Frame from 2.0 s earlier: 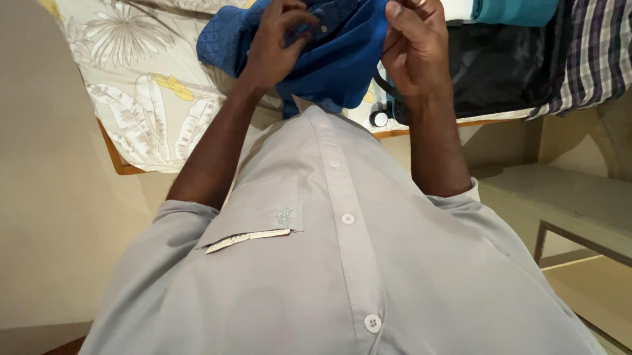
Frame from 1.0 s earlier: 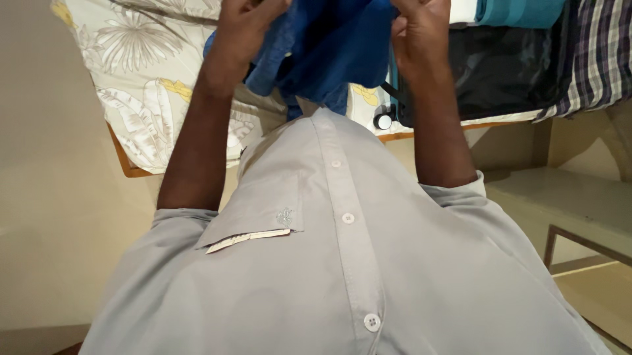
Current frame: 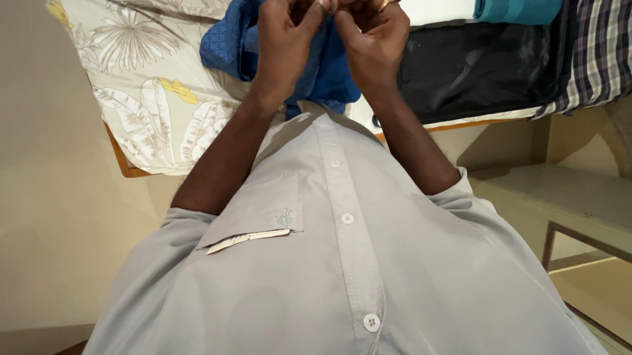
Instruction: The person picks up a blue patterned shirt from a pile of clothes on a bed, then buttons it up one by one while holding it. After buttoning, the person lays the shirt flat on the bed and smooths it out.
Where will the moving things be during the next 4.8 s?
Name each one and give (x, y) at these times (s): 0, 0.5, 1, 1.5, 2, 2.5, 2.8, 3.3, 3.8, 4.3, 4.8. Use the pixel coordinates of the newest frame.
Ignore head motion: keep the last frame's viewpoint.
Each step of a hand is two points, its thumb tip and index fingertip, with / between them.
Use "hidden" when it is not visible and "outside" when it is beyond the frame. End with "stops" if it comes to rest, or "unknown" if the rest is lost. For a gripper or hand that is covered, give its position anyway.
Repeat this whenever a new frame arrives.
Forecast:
blue patterned shirt: (314, 57) (310, 58) (306, 56) (307, 58) (300, 54) (299, 54) (305, 57) (310, 59) (314, 58) stops
left hand: (325, 1)/(328, 5) (318, 6)/(320, 11) (309, 11)/(316, 12) (305, 16)/(314, 15) (302, 17)/(314, 26) (306, 16)/(318, 23) (312, 20)/(319, 24) (318, 22)/(321, 21) (324, 19)/(324, 17) (328, 32)/(330, 7) (328, 36)/(330, 1)
right hand: (336, 8)/(334, 9) (335, 15)/(333, 12) (320, 16)/(320, 11) (314, 21)/(318, 12) (313, 32)/(314, 27) (321, 27)/(322, 17) (323, 24)/(325, 10) (324, 29)/(325, 10) (333, 23)/(331, 20) (348, 16)/(338, 22) (353, 14)/(343, 19)

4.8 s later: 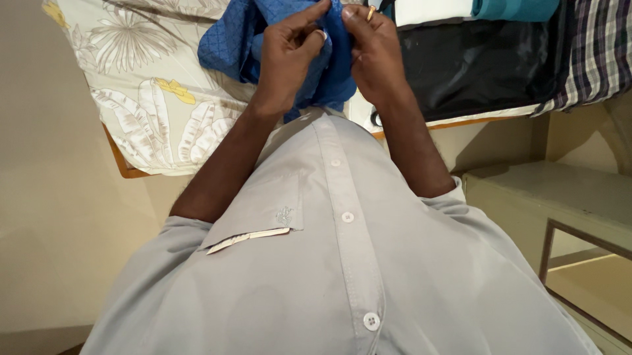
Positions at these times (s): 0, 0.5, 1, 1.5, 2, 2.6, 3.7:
blue patterned shirt: (311, 61) (314, 63) (316, 66) (319, 63) (323, 65) (319, 62) (315, 64)
left hand: (324, 35)/outside (324, 40)/(327, 4) (331, 42)/(326, 34) (319, 36)/(311, 31) (325, 46)/(318, 39) (326, 39)/(319, 36) (325, 28)/(317, 21)
right hand: (349, 13)/(339, 18) (345, 39)/(336, 35) (335, 60)/(334, 44) (338, 44)/(339, 33) (335, 43)/(335, 35) (371, 21)/(381, 25) (341, 35)/(341, 29)

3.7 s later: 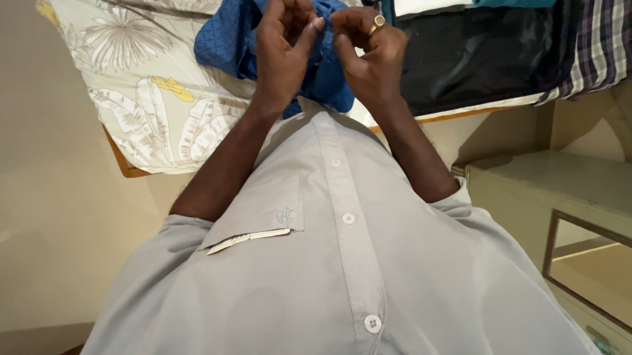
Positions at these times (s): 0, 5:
right hand: (337, 26)/(336, 20) (352, 9)/(355, 19)

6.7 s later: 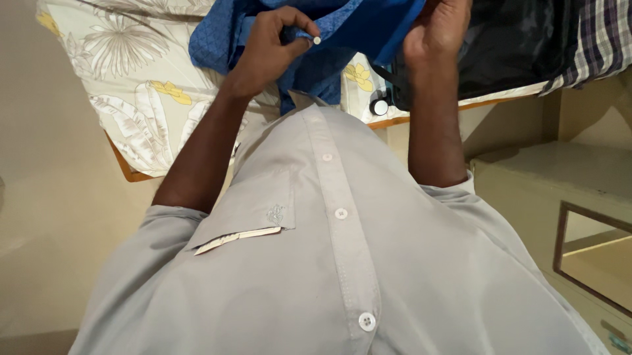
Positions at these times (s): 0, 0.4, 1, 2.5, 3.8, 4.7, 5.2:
blue patterned shirt: (308, 44) (309, 40) (313, 39) (299, 51) stops
left hand: (310, 43)/(314, 35) (332, 48)/(329, 38) (319, 37)/(316, 33) (312, 12)/(312, 8) (311, 10)/(312, 11) (311, 13)/(315, 13) (315, 15)/(318, 15)

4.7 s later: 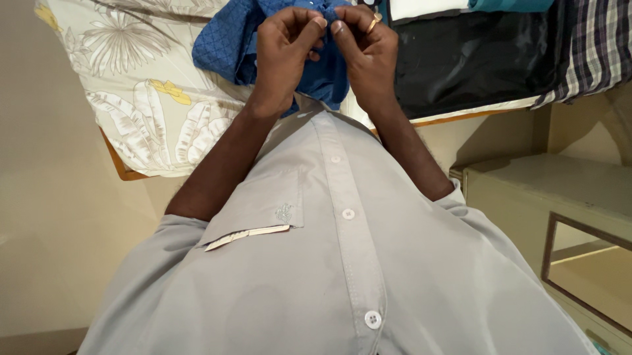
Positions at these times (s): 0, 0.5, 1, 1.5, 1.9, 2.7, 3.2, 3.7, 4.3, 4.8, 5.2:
blue patterned shirt: (304, 59) (306, 59) (311, 59) (309, 56) (302, 57) (300, 62) (301, 63) (302, 64) (305, 65) (294, 60) (277, 56)
left hand: (320, 22)/(324, 22) (324, 24)/(327, 25) (328, 29)/(332, 31) (318, 21)/(321, 21) (301, 22)/(304, 17) (308, 26)/(311, 24) (308, 26)/(309, 25) (311, 31)/(311, 25) (316, 33)/(302, 31) (274, 14)/(262, 34) (208, 49)/(197, 45)
right hand: (336, 26)/(331, 18) (350, 19)/(336, 13) (346, 15)/(343, 19) (328, 24)/(330, 16) (317, 31)/(307, 22) (318, 37)/(320, 28) (318, 38)/(322, 28) (319, 39)/(326, 29) (320, 39)/(328, 34) (318, 53)/(321, 26) (353, 59)/(342, 46)

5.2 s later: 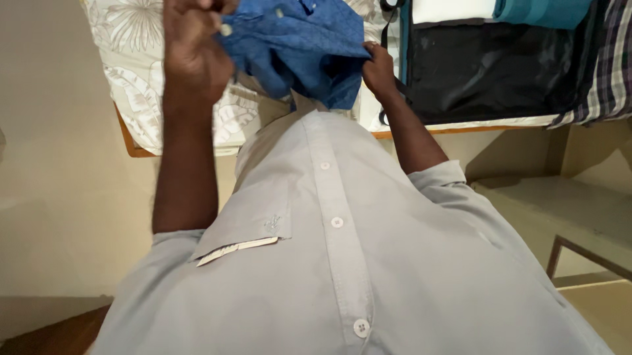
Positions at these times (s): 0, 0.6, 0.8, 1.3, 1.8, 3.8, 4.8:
blue patterned shirt: (291, 44) (288, 58) (288, 50) (287, 57) outside outside (207, 16)
left hand: (221, 27)/(211, 22) (241, 87)/(231, 65) (268, 67)/(262, 47) (283, 24)/(267, 9) (250, 47)/(240, 33) outside (140, 84)/(112, 71)
right hand: (368, 58)/(359, 44) (357, 62)/(354, 50) (356, 34)/(356, 24) (328, 7)/outside outside outside outside

